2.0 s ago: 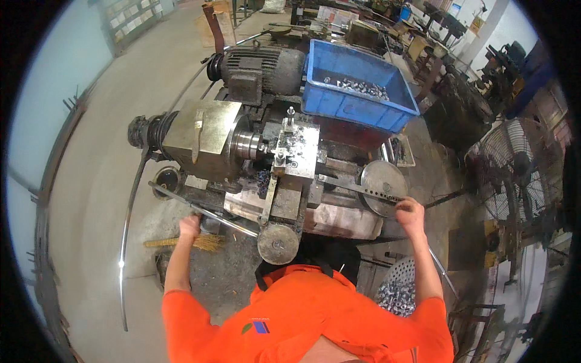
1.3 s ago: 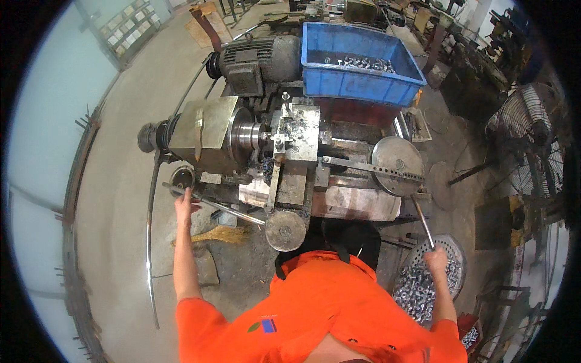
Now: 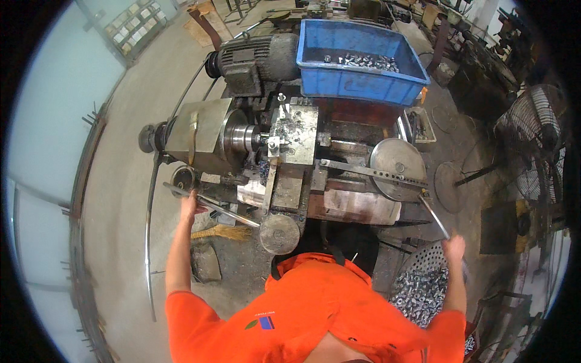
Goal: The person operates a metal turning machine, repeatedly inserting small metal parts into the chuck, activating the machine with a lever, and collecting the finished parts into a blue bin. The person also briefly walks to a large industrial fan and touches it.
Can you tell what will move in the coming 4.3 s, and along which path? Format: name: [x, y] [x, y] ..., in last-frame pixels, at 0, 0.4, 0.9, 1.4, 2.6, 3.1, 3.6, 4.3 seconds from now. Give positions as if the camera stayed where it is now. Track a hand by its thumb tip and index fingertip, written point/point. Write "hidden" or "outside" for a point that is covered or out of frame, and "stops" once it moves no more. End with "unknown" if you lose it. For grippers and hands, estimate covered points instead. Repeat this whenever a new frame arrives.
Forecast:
long curved steel clamping lever: [148, 225] [148, 225] [148, 225] [148, 225] [145, 221] [164, 214] [165, 211] [163, 191]
chrome lever on large round disc: [446, 234] [456, 226] [452, 225] hidden [459, 231] stops
small shiny metal part: [262, 139] [262, 139] [262, 139] [262, 139] [267, 137] [259, 139] [307, 86] hidden
left hand: [195, 187]/[199, 195] [209, 212]/[204, 211] [232, 217]/[223, 216] [202, 220]/[199, 215] [145, 235]/[143, 237] [174, 242]/[170, 246] [177, 226]/[178, 227] [160, 226]/[162, 219]
right hand: [446, 242]/[452, 231] [432, 234]/[446, 215] [418, 217]/[420, 202] [281, 135]/[264, 119] [268, 135]/[268, 131] [262, 144]/[264, 141] [309, 93]/[310, 90] [443, 218]/[442, 207]

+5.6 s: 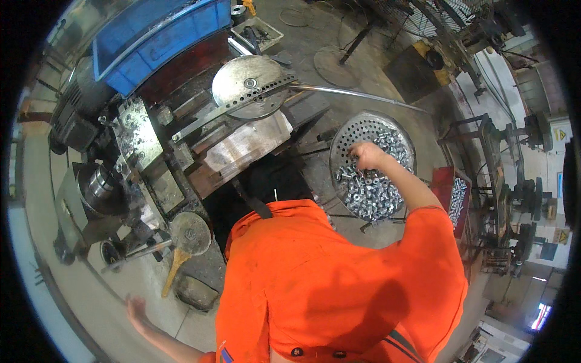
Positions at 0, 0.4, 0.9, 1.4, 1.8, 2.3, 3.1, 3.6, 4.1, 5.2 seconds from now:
long curved steel clamping lever: [102, 281] [102, 281] [102, 281] [102, 281] [109, 287] [121, 298] [130, 302] [117, 312] [122, 315] [122, 315]
chrome lever on large round disc: [363, 95] [363, 95] [363, 95] [363, 95] [363, 95] [363, 95] [363, 95] [363, 95] [363, 95] [346, 131]
steel tool slide block: [139, 134] [139, 134] [139, 134] [139, 134] [139, 134] [139, 134] [139, 134] [139, 134] [139, 134] [130, 143]
small shiny metal part: hidden [360, 150] [350, 150] [348, 149] [352, 145] [210, 119] [115, 171] [120, 161] [119, 166] [119, 166]
left hand: [127, 301]/[127, 292] [127, 300]/[128, 292] [127, 300]/[128, 293] [128, 298]/[126, 291] [130, 297]/[130, 291] [143, 301]/[139, 303] [164, 317]/[163, 321] [132, 332]/[131, 333] [128, 296]/[122, 293] [116, 256]/[125, 256]
right hand: [361, 161]/[354, 154] [365, 155]/[362, 150] [352, 154]/[352, 149] [350, 149]/[349, 148] [352, 146]/[354, 148] [234, 124]/[215, 126] [113, 172]/[115, 165] [117, 168]/[119, 159] [152, 145]/[143, 138] [355, 145]/[358, 141]

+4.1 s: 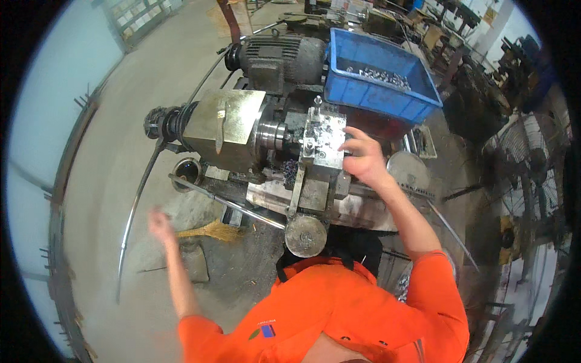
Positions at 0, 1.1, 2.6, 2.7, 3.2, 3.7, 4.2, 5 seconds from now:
long curved steel clamping lever: [133, 211] [133, 211] [133, 211] [133, 211] [133, 211] [133, 211] [141, 222] [172, 220]
chrome lever on large round disc: [455, 236] [428, 253] [456, 236] stops
left hand: [162, 213]/[159, 206] [195, 183]/[198, 190] [216, 210]/[209, 212] [228, 214]/[218, 213] [230, 218]/[220, 214] [163, 213]/[159, 204] [142, 243]/[136, 241] [182, 256]/[176, 262]
right hand: [347, 160]/[343, 148] [425, 266]/[428, 264] [439, 237]/[450, 221] [440, 236]/[450, 222] [438, 230]/[446, 218] [349, 150]/[342, 133] [290, 149]/[292, 143] [293, 150]/[293, 146]

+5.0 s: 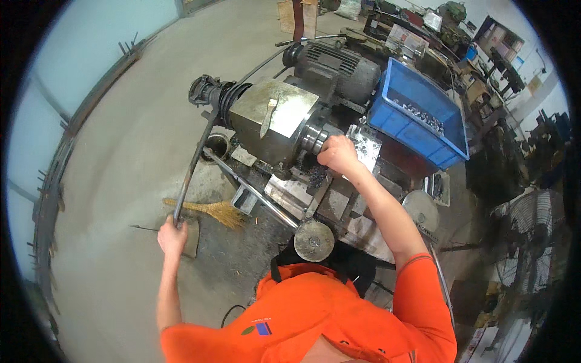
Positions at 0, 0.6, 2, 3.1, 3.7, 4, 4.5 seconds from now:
long curved steel clamping lever: [186, 186] [189, 168] [187, 153] [187, 153] [184, 184] [183, 189] [183, 184]
small shiny metal part: [325, 149] [416, 105] hidden hidden hidden hidden hidden
small shiny metal part: hidden hidden [400, 313] [417, 272] [333, 147] [325, 143] [322, 141]
left hand: [184, 223]/[176, 227] [190, 192]/[189, 192] [180, 186]/[177, 185] [183, 191]/[181, 189] [182, 224]/[176, 223] [182, 229]/[175, 229] [178, 227]/[173, 228]
right hand: [324, 157]/[324, 154] [416, 126]/[417, 110] [401, 316]/[403, 315] [413, 283]/[412, 275] [339, 163]/[333, 151] [327, 155]/[328, 150] [321, 145]/[328, 145]

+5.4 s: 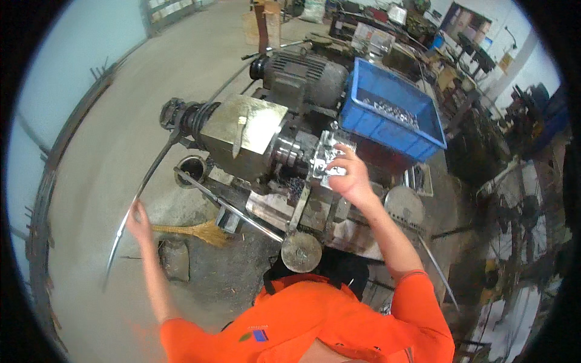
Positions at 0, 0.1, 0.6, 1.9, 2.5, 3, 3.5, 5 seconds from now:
long curved steel clamping lever: [138, 195] [136, 209] stops
chrome lever on large round disc: [440, 272] [440, 272] [442, 270] [395, 288] [431, 272] [436, 275] [435, 274] hidden
left hand: [142, 208]/[140, 203] [186, 213]/[183, 210] [212, 216]/[211, 209] [200, 182]/[200, 192] [201, 182]/[202, 190] [222, 217]/[212, 216] [223, 223]/[215, 219] [135, 225]/[133, 224]
right hand: [334, 178]/[332, 169] [362, 194]/[359, 183] [426, 254]/[429, 242] [385, 302]/[388, 299] [430, 277]/[435, 271] [429, 272]/[435, 267] [429, 271]/[433, 267] [302, 164]/[300, 159]

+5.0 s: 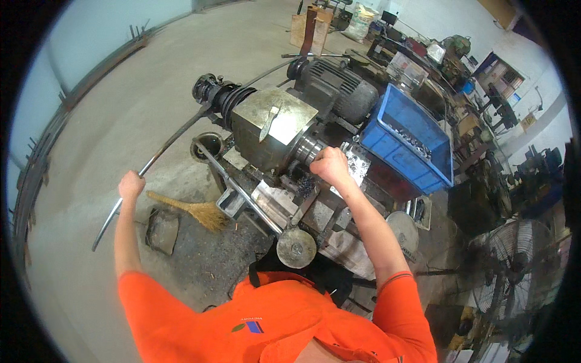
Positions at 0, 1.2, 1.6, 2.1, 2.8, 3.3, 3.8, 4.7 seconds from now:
long curved steel clamping lever: [145, 169] [190, 153] [187, 148] [186, 139] [186, 139] [186, 139] [186, 139] [180, 158]
small shiny metal part: [318, 159] [404, 135] hidden hidden hidden hidden hidden hidden
small shiny metal part: hidden hidden hidden hidden hidden [369, 329] [367, 329] [401, 242]
left hand: [141, 179]/[140, 178] [186, 177]/[185, 179] [181, 175]/[179, 177] [178, 167]/[177, 167] [174, 165]/[173, 166] [174, 166]/[174, 165] [175, 166]/[174, 166] [176, 187]/[172, 181]
right hand: [319, 166]/[318, 162] [403, 147]/[406, 133] [424, 218]/[425, 208] [378, 325]/[379, 322] [381, 321]/[378, 321] [369, 334]/[369, 333] [369, 329]/[369, 330] [403, 264]/[400, 253]

